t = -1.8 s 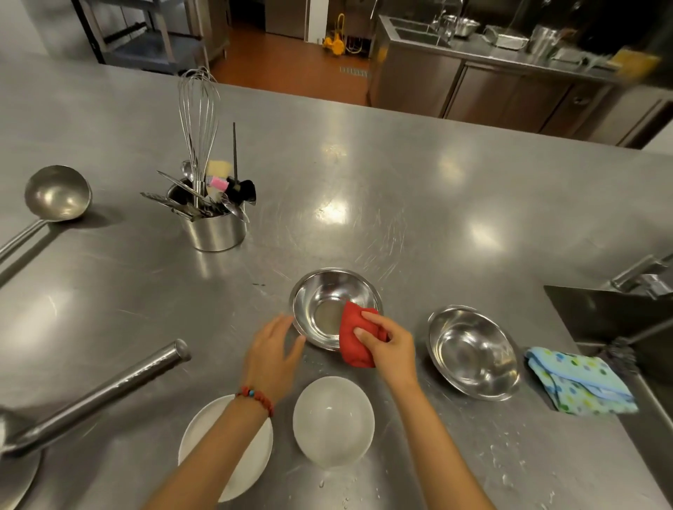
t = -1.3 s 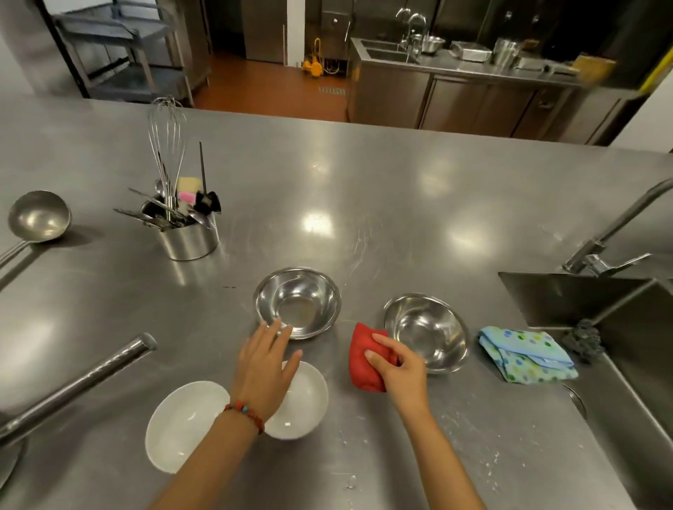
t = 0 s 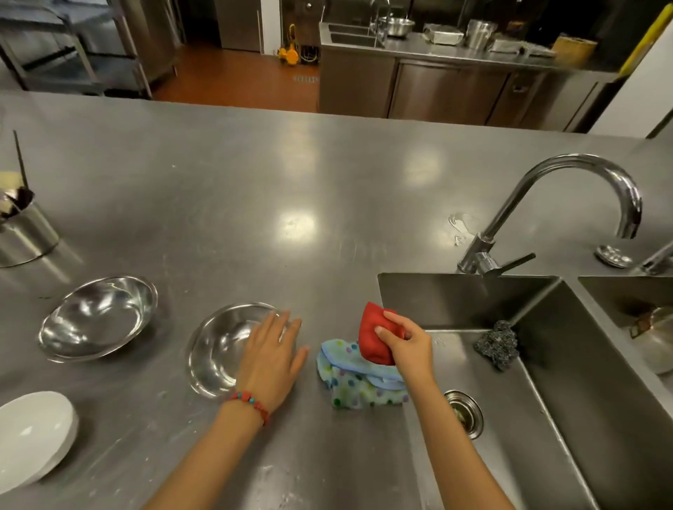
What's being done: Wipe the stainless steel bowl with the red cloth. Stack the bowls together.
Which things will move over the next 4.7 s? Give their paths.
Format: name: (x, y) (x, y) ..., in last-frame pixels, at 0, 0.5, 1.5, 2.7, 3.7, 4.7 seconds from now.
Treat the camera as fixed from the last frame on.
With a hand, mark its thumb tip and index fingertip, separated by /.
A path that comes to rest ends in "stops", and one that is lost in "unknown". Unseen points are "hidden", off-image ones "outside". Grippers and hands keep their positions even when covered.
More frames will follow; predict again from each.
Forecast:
red cloth: (375, 333) (364, 301) stops
stainless steel bowl: (228, 347) (228, 347) (228, 347) (217, 356) (18, 298) outside
left hand: (303, 345)/(294, 317) (330, 319)/(321, 295) (246, 358)/(232, 344) (183, 368)/(182, 359) (35, 315)/(36, 307) (23, 335)/(27, 332)
right hand: (376, 329)/(382, 312) (362, 296)/(366, 284) (306, 343)/(311, 322) (281, 352)/(280, 356) (143, 295)/(147, 314) (125, 324)/(137, 324)

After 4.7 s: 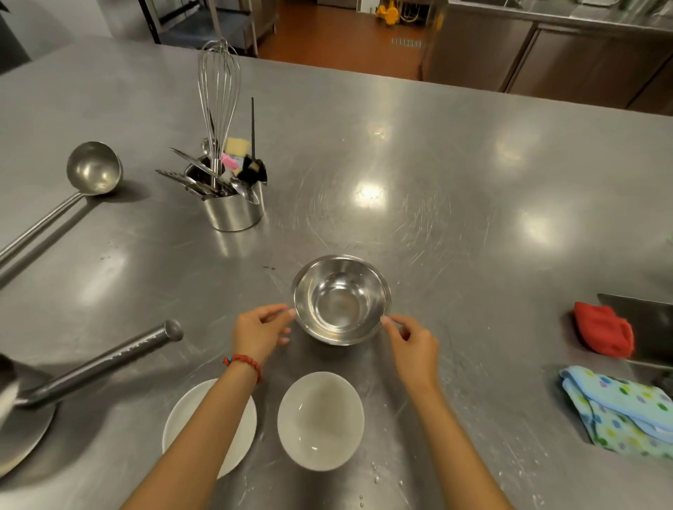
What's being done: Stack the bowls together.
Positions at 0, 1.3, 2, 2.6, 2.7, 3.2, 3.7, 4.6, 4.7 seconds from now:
white ceramic bowl: (321, 421) (327, 396) (313, 401) (325, 371) (329, 356) (343, 293) (352, 288) (344, 316) (344, 316)
white ceramic bowl: (208, 428) (208, 428) (214, 427) (225, 419) (230, 407) (270, 337) (298, 301) (349, 282) (349, 282)
left hand: (292, 310)/(285, 306) (246, 391)/(244, 367) (179, 438)/(180, 419) (193, 438)/(191, 419) (198, 427)/(196, 408) (240, 351)/(238, 335) (270, 310)/(267, 298) (327, 280)/(322, 272) (326, 278)/(321, 271)
right hand: (384, 316)/(386, 316) (370, 399)/(355, 382) (353, 402)/(337, 388) (363, 376)/(352, 356) (368, 361)/(357, 340) (376, 302)/(368, 306) (372, 298)/(365, 306) (428, 306)/(430, 304) (429, 306)/(430, 305)

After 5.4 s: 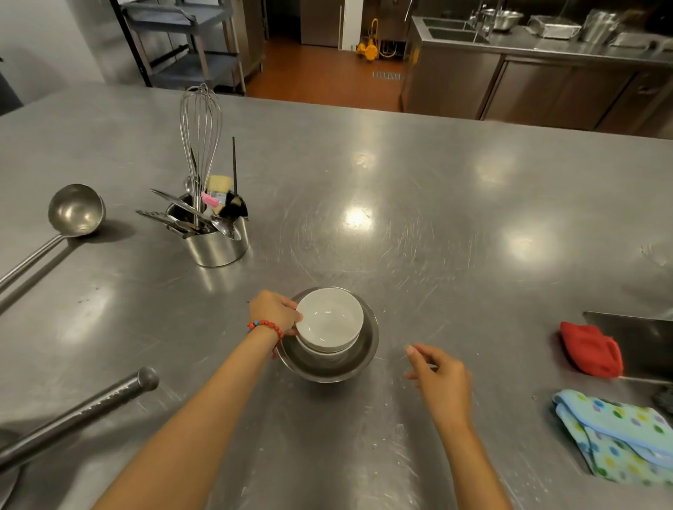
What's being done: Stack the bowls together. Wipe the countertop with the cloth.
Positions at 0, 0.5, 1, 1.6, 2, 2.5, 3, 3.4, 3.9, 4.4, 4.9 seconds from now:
blue polka-dot cloth: (617, 437) (617, 437) (617, 437) (617, 437) (617, 437) (601, 434) (603, 433) (566, 417) (557, 430) (540, 442) outside
left hand: (300, 315)/(299, 309) (299, 315)/(293, 310) (267, 341)/(267, 338) (380, 430)/(367, 416) (575, 473)/(522, 466) (615, 461)/(558, 459) (597, 458)/(540, 463) (574, 463)/(524, 470) (563, 474)/(507, 476) (532, 508)/(480, 507) outside
right hand: (409, 346)/(411, 342) (392, 350)/(393, 346) (382, 353)/(378, 354) (508, 449)/(512, 433) (661, 491)/(659, 469) (668, 438)/outside (658, 434)/(656, 427) (589, 422)/(592, 403) (590, 414)/(591, 396) (556, 424)/(560, 411) outside

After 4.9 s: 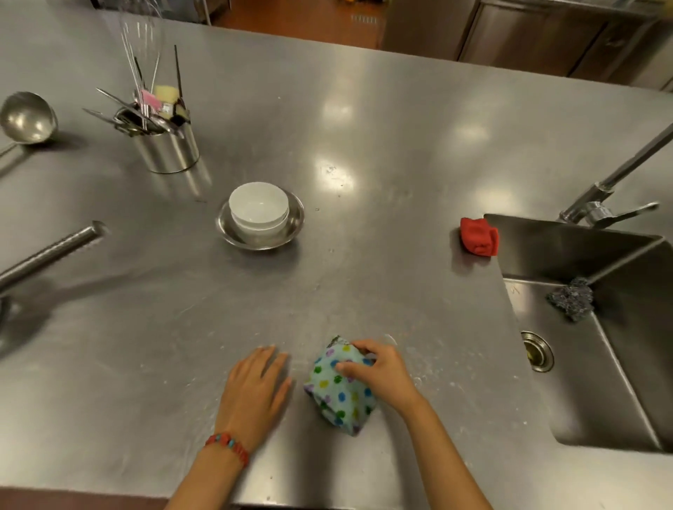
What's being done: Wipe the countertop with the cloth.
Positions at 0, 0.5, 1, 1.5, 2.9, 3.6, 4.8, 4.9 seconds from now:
blue polka-dot cloth: (342, 386) (323, 388) (335, 349) (402, 338) (483, 349) (497, 381) (340, 338) (333, 347)
left hand: (289, 358)/(277, 373) (240, 379)/(236, 390) (242, 377)/(237, 385) (303, 381)/(294, 390) (354, 410)/(334, 415) (351, 411)/(334, 414) (322, 407)/(309, 391) (296, 386)/(281, 380)
right hand: (335, 365)/(341, 350) (299, 388)/(315, 354) (309, 354)/(323, 333) (385, 338)/(397, 319) (474, 345)/(481, 328) (485, 374)/(497, 360) (327, 350)/(330, 327) (317, 358)/(318, 334)

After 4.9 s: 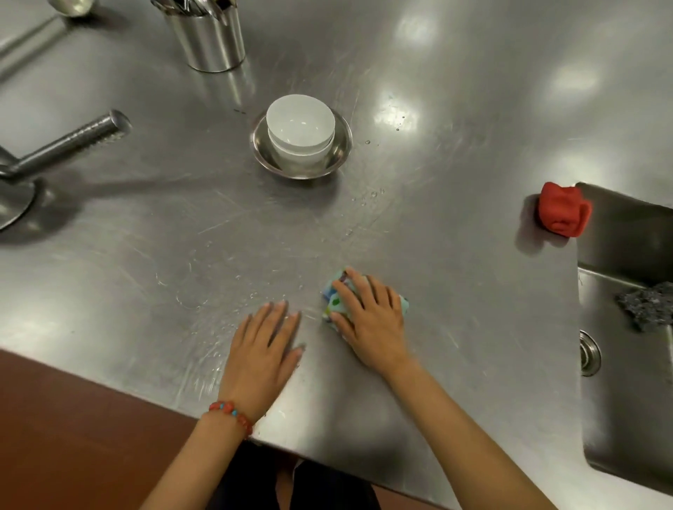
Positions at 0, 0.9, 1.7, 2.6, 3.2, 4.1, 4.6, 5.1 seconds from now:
blue polka-dot cloth: (353, 302) (288, 312) (226, 334) (186, 237) (158, 240) (248, 192) (226, 269) (303, 350)
left hand: (304, 337)/(291, 324) (218, 329)/(217, 318) (132, 338)/(139, 321) (86, 341)/(98, 326) (94, 315)/(105, 302) (108, 305)/(118, 292) (108, 305)/(119, 288) (151, 353)/(163, 336)
right hand: (334, 310)/(340, 286) (268, 322)/(280, 296) (205, 343)/(221, 316) (165, 238)/(184, 216) (139, 247)/(154, 225) (231, 193)/(243, 171) (205, 276)/(226, 257) (283, 358)/(308, 336)

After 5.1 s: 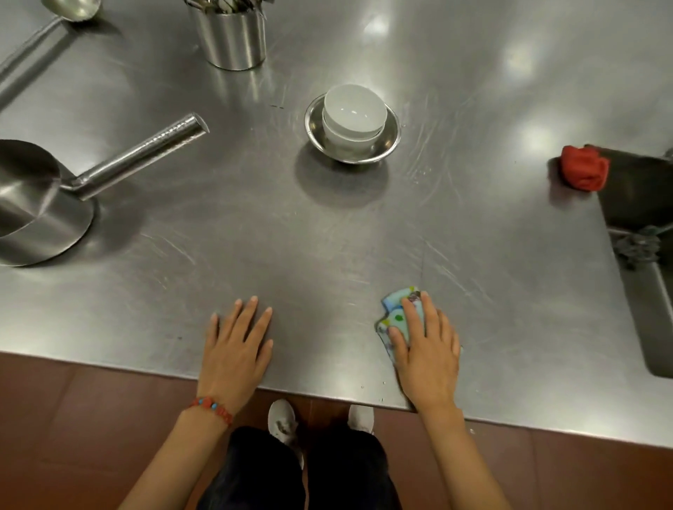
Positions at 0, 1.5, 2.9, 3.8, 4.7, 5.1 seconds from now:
blue polka-dot cloth: (405, 319) (453, 305) (418, 132) (478, 238) (581, 255) (586, 217)
left hand: (271, 343)/(264, 329) (403, 308)/(382, 302) (403, 230)/(377, 245) (425, 250)/(399, 237) (490, 272)/(465, 267) (492, 260)/(461, 261)
right hand: (391, 328)/(402, 306) (440, 315)/(438, 293) (410, 130)/(412, 115) (466, 247)/(472, 227) (567, 246)/(587, 242) (575, 205)/(592, 203)

